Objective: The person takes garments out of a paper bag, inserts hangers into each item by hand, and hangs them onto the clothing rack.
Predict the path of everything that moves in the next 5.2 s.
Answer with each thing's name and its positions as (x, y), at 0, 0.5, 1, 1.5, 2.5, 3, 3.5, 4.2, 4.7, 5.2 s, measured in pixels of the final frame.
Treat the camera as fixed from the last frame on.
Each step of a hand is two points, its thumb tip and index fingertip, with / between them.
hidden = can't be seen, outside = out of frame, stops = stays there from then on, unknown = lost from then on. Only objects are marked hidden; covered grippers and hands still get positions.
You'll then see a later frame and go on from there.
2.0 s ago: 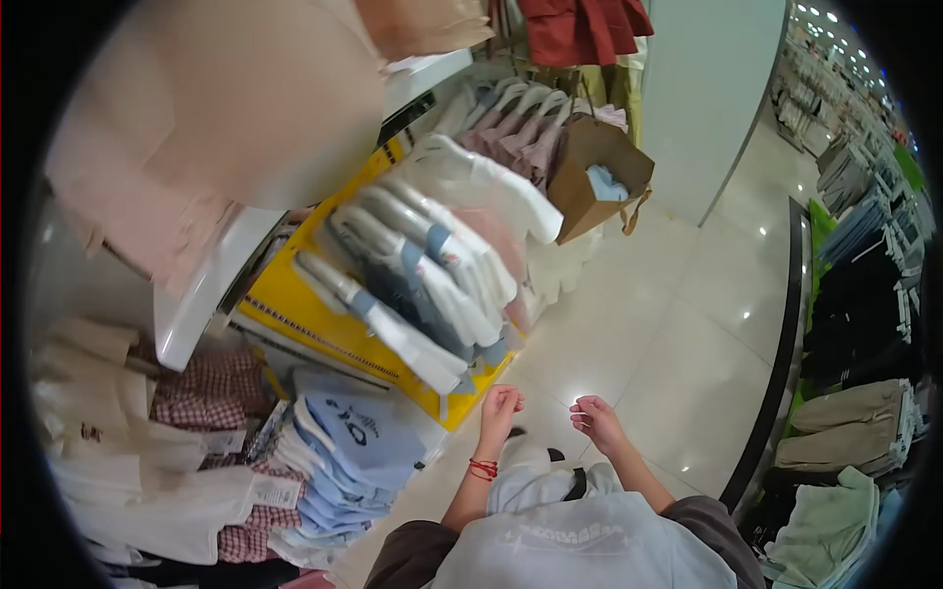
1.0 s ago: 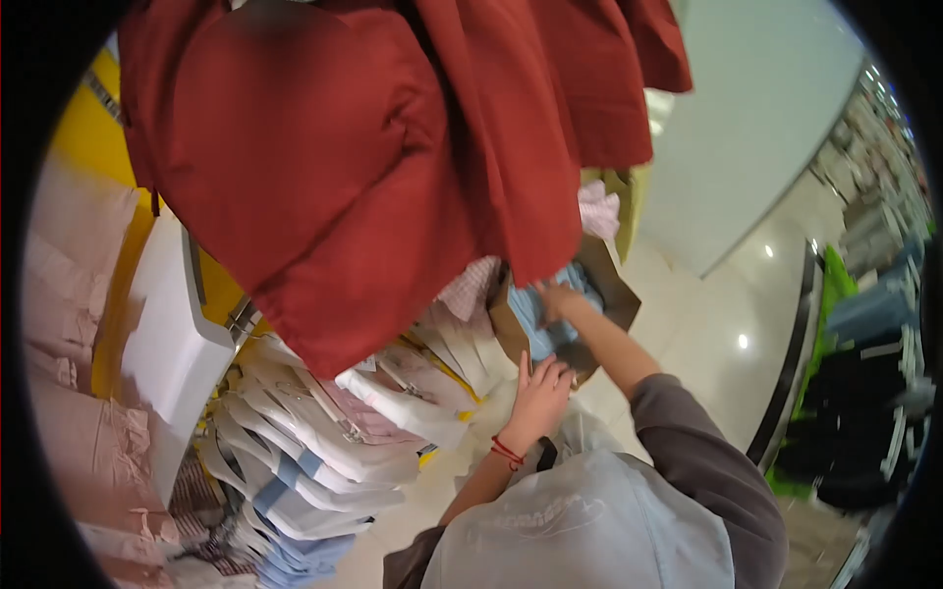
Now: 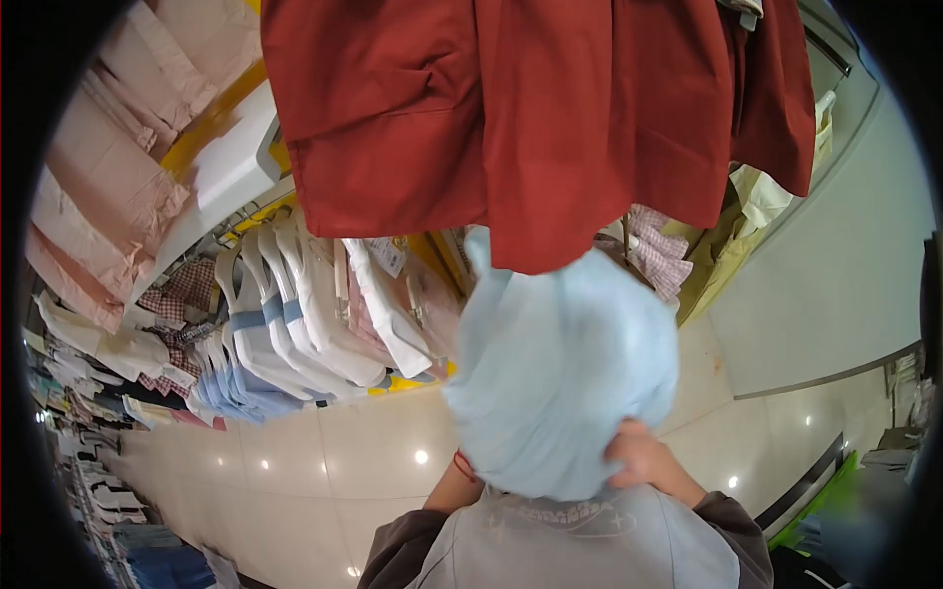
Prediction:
light blue child's dress: (563, 375) (451, 435) (430, 464) (354, 416) (221, 465) (199, 433) (170, 438) (143, 463) (138, 460) (128, 455)
left hand: (563, 455)/(565, 406) (423, 452)/(397, 424) (431, 512)/(412, 495) (356, 498)/(279, 454) (229, 471)/(234, 463) (186, 446)/(188, 435) (159, 462)/(161, 449) (146, 462)/(141, 455) (145, 471)/(147, 466) (137, 461)/(141, 454)
right hand: (597, 470)/(582, 452) (568, 461)/(552, 362) (438, 402)/(425, 384) (339, 408)/(336, 388) (245, 475)/(231, 429) (185, 399)/(190, 400) (159, 399)/(164, 396) (144, 469)/(142, 455) (137, 462)/(135, 462) (129, 464)/(127, 464)

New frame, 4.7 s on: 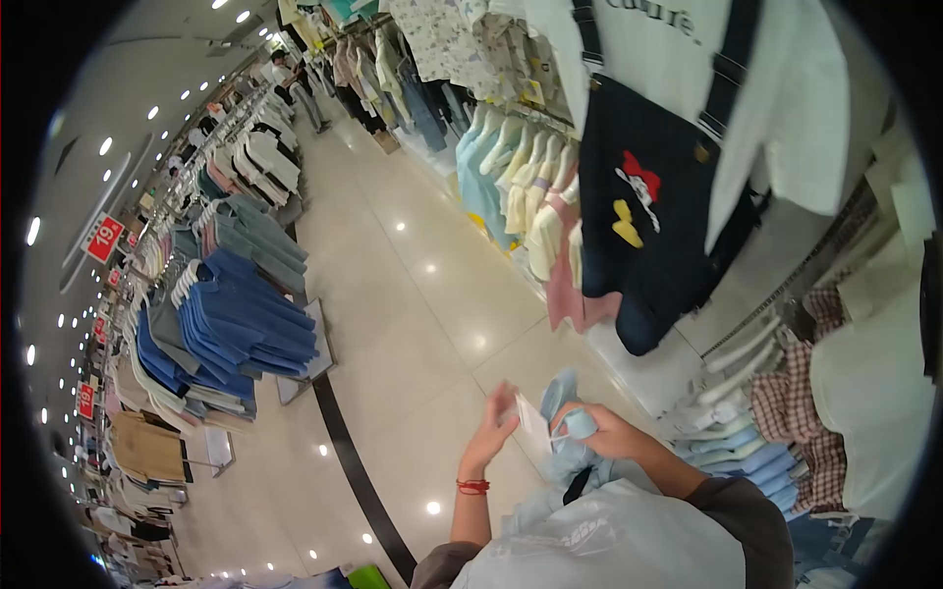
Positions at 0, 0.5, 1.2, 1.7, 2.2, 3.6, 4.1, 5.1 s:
light blue child's dress: (566, 430) (465, 296) (434, 221) (439, 171) (426, 139) (407, 146) (402, 155) (414, 156)
white plastic hanger: (497, 147) (497, 147) (497, 147) (497, 147) (510, 156) (430, 153) (424, 157) (405, 174)
left hand: (519, 420)/(514, 391) (466, 318)/(479, 302) (415, 226)/(416, 224) (413, 191)/(419, 186) (410, 151)/(423, 140) (399, 146)/(407, 140) (398, 154)/(403, 147) (398, 173)/(405, 165)
right hand: (569, 441)/(553, 429) (458, 330)/(446, 316) (454, 225)/(458, 216) (458, 170)/(459, 166) (504, 142)/(524, 134) (457, 146)/(479, 139) (413, 169)/(435, 164) (447, 152)/(439, 147)

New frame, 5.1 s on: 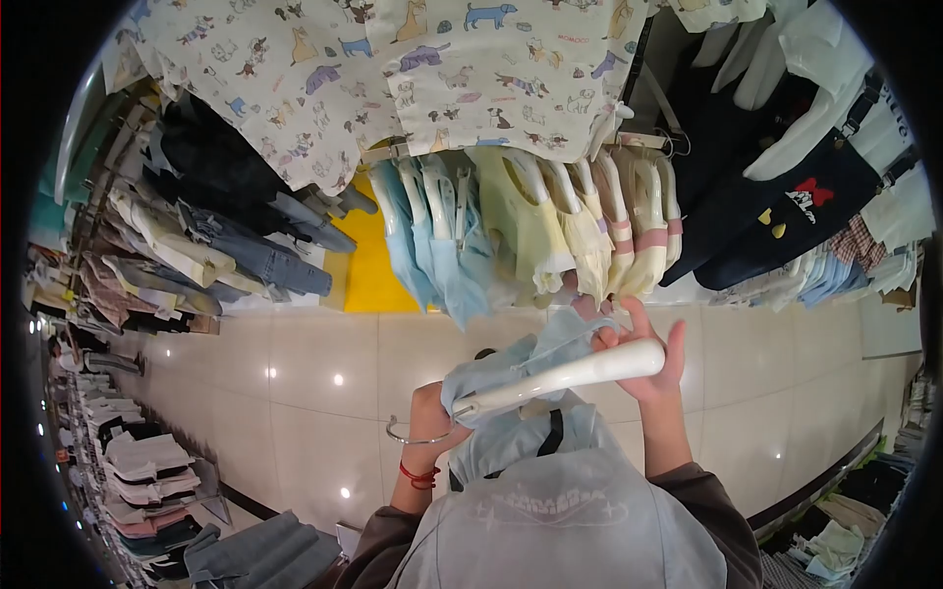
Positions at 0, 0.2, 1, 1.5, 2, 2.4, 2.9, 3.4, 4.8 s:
light blue child's dress: (523, 361) (505, 371) (508, 364) (528, 367) (521, 362) (510, 361) (494, 356) (512, 348) (519, 358)
white plastic hanger: (508, 396) (501, 383) (527, 391) (539, 393) (529, 389) (514, 381) (506, 376) (524, 368) (527, 374)
left hand: (484, 404)/(475, 383) (491, 392)/(484, 373) (492, 399)/(487, 383) (478, 367)/(487, 360) (465, 363)/(457, 344) (483, 402)/(475, 356) (460, 397)/(450, 353) (503, 394)/(475, 332) (492, 391)/(460, 340)
right hand: (672, 312)/(625, 311) (649, 323)/(609, 329) (676, 342)/(609, 354) (680, 405)/(662, 349) (681, 397)/(651, 363) (667, 347)/(649, 334) (664, 381)/(632, 338) (658, 344)/(626, 305) (656, 352)/(627, 314)

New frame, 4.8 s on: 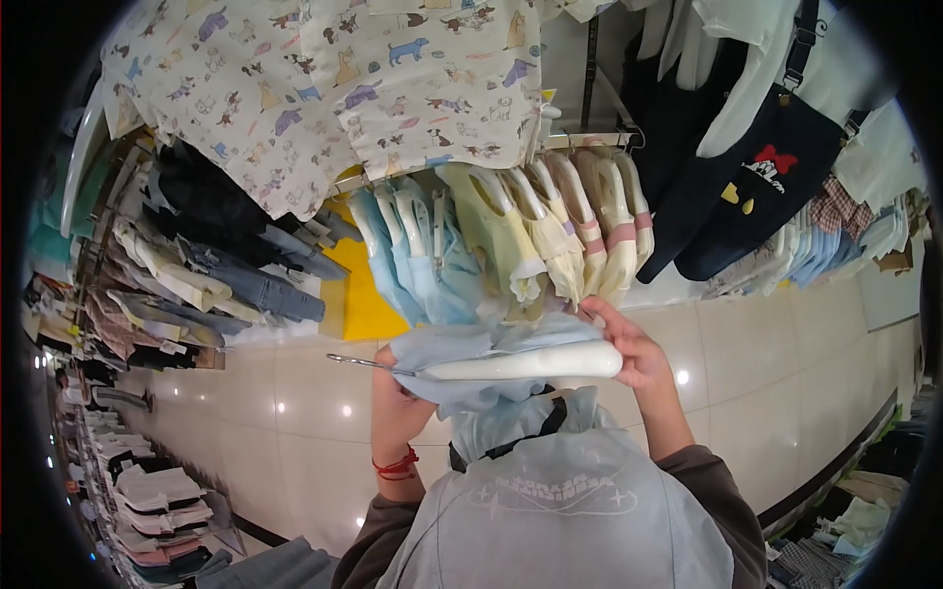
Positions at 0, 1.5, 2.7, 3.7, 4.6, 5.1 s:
light blue child's dress: (474, 350) (483, 372) (484, 390) (477, 415) (473, 386) (481, 374)
white plastic hanger: (486, 367) (503, 411) (503, 445) (497, 478) (489, 435) (489, 409)
left hand: (453, 383)/(418, 337) (483, 419)/(440, 349) (490, 453)/(505, 421) (459, 488)/(509, 465) (495, 445)/(499, 422) (479, 426)/(475, 402)
right hand: (611, 334)/(583, 302) (530, 384)/(519, 382) (529, 426)/(524, 423) (522, 471)/(531, 471) (526, 415)/(526, 417) (574, 356)/(558, 336)

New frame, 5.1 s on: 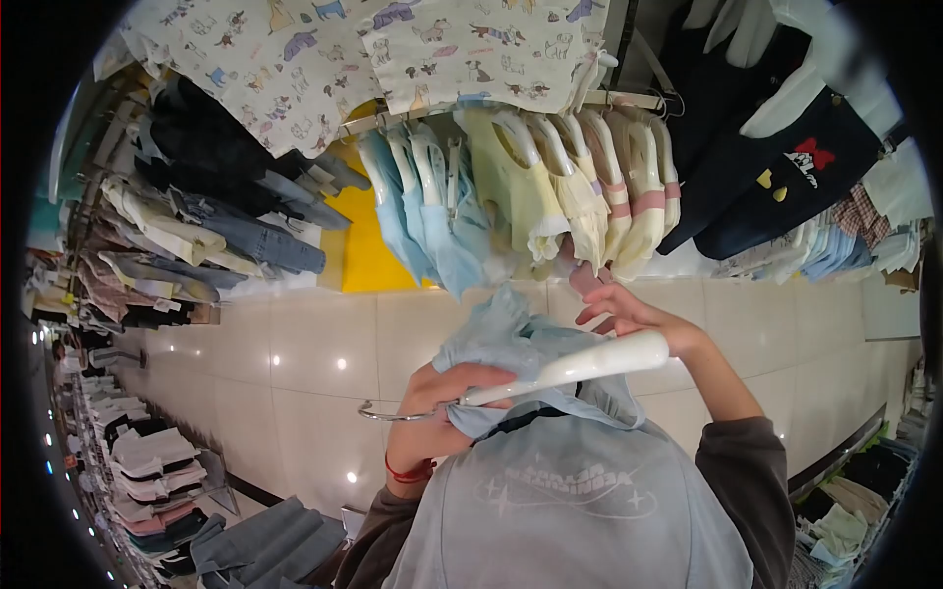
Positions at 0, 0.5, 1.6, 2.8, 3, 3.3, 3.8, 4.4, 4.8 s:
light blue child's dress: (516, 342) (532, 365) (587, 325) (475, 290) (463, 300) (439, 311) (425, 331) (418, 322) (408, 324)
white plastic hanger: (523, 383) (519, 320) (581, 344) (477, 329) (474, 340) (456, 363) (431, 389) (423, 378) (416, 378)
left hand: (509, 402)/(508, 375) (496, 357)/(484, 338) (537, 374)/(534, 354) (481, 345)/(483, 309) (475, 354)/(480, 318) (459, 379)/(465, 345) (432, 402)/(456, 351) (421, 392)/(443, 353) (416, 393)/(435, 359)
right hand: (610, 327)/(590, 302) (580, 379)/(595, 347) (726, 271)/(730, 270) (573, 340)/(594, 258) (581, 346)/(582, 298) (524, 357)/(530, 345) (483, 376)/(482, 366) (474, 356)/(473, 346) (456, 362)/(454, 354)

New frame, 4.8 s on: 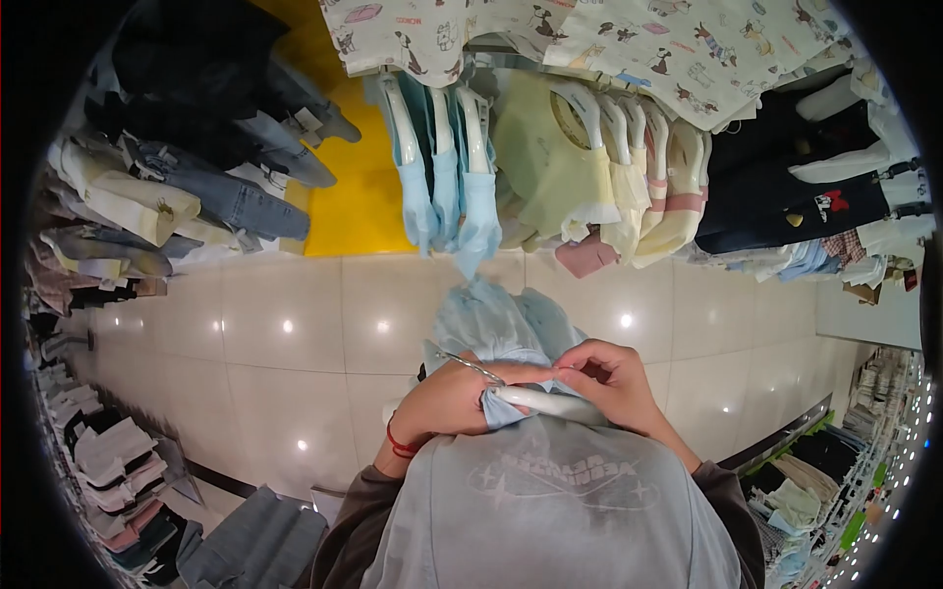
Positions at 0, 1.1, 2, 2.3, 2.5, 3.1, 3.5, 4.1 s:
light blue child's dress: (501, 330) (485, 344) (510, 327) (516, 327) (527, 330) (551, 331) (568, 341) (596, 342)
white plastic hanger: (525, 398) (521, 411) (543, 398) (548, 395) (553, 403) (568, 405) (583, 410) (599, 407)
left hand: (525, 415)/(550, 375) (519, 426)/(524, 401) (538, 414)/(545, 391) (549, 412)/(557, 387) (553, 420)/(566, 394) (562, 421)/(578, 393) (583, 426)/(593, 401) (607, 418)/(609, 402)
right hand: (565, 374)/(558, 365) (554, 402)/(544, 385) (589, 364)/(577, 359) (589, 363)/(579, 361) (583, 387)/(576, 377) (592, 383)/(587, 378) (612, 391)/(609, 387) (633, 395)/(634, 387)

